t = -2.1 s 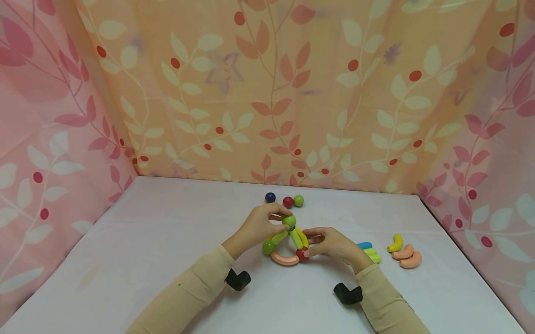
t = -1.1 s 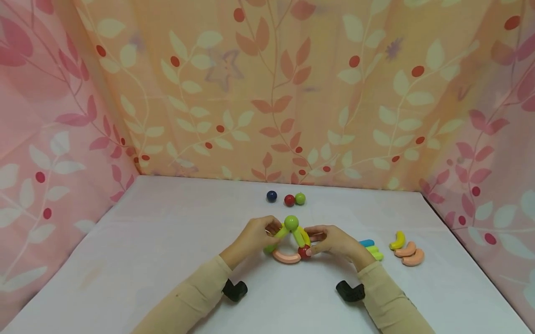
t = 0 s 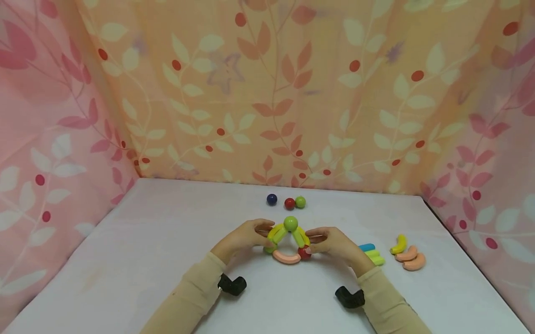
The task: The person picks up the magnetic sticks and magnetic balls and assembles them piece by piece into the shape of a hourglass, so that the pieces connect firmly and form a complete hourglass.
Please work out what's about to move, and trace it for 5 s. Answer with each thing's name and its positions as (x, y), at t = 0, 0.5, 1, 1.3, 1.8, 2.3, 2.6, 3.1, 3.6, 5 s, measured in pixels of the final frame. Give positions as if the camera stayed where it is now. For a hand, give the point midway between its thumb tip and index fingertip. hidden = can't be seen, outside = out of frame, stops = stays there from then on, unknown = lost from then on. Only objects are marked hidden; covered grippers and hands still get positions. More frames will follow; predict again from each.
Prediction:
blue magnetic stick: (367, 248) (367, 248) (367, 248) (367, 248) (364, 248) (357, 246) (351, 243) (322, 221) (301, 207) (287, 208)
right hand: (305, 244) (305, 243) (335, 235) (356, 235) (363, 246) (358, 244) (353, 245) (322, 220) (302, 208) (289, 209)

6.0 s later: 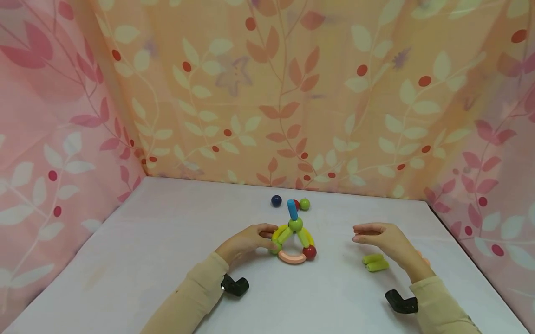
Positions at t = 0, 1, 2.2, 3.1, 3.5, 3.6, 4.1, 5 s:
light green magnetic stick: (373, 259) (371, 259) (342, 235) (308, 210) (304, 210) stops
left hand: (277, 240) (277, 240) (278, 240) (278, 239) (278, 239) (278, 239) (278, 240) (289, 213)
right hand: (353, 233) (372, 254) (340, 238) (309, 208) (306, 207) (305, 207) (305, 209) (301, 216)

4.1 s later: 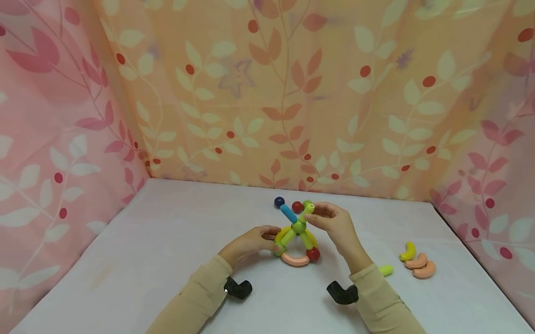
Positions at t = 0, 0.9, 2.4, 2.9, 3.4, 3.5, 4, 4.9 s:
green magnetic ball: (307, 204) (307, 204) (308, 205) (316, 204) (322, 197) (321, 197) (316, 200) (315, 200)
left hand: (281, 241) (292, 215) (297, 225) (297, 225) (297, 224) (297, 224) (296, 224) (287, 210)
right hand: (308, 211) (304, 218) (307, 207) (315, 203) (322, 197) (321, 198) (317, 201) (317, 199)

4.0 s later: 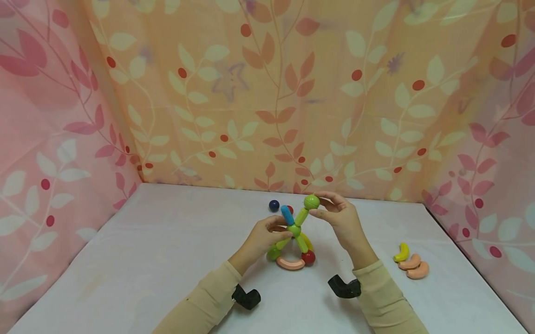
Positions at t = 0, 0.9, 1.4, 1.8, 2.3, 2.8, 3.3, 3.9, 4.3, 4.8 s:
red magnetic ball: (291, 210) (291, 210) (291, 210) (290, 211) (280, 208) (268, 204) (271, 197) (280, 202) stops
left hand: (291, 227) (282, 212) (288, 204) (290, 208) (288, 219) (272, 204) (275, 198) (283, 203) (285, 203) (287, 208)

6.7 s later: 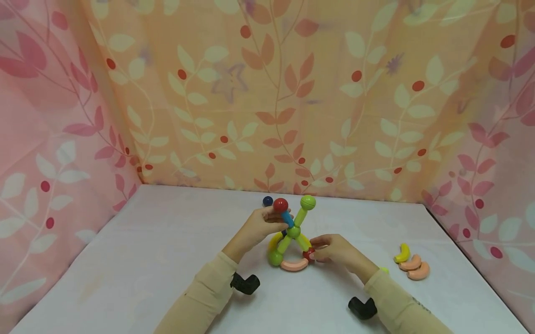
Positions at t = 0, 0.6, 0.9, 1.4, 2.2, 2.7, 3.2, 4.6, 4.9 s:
light green magnetic stick: (385, 270) (385, 270) (385, 270) (385, 270) (357, 266) (326, 234) (311, 226) (299, 225) (300, 225)
right hand: (310, 251) (309, 246) (330, 244) (368, 266) (350, 263) (327, 231) (314, 224) (300, 225) (301, 227)

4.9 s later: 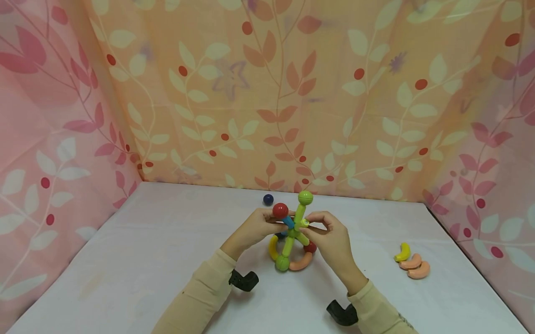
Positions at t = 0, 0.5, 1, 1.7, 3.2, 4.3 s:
light green magnetic stick: (301, 212) (301, 212) (300, 212) (298, 212) (288, 212) (288, 211)
green magnetic ball: (306, 198) (306, 198) (305, 198) (302, 198) (289, 197) (288, 197)
right hand: (301, 226) (302, 225) (303, 226) (308, 246) (270, 197) (284, 209)

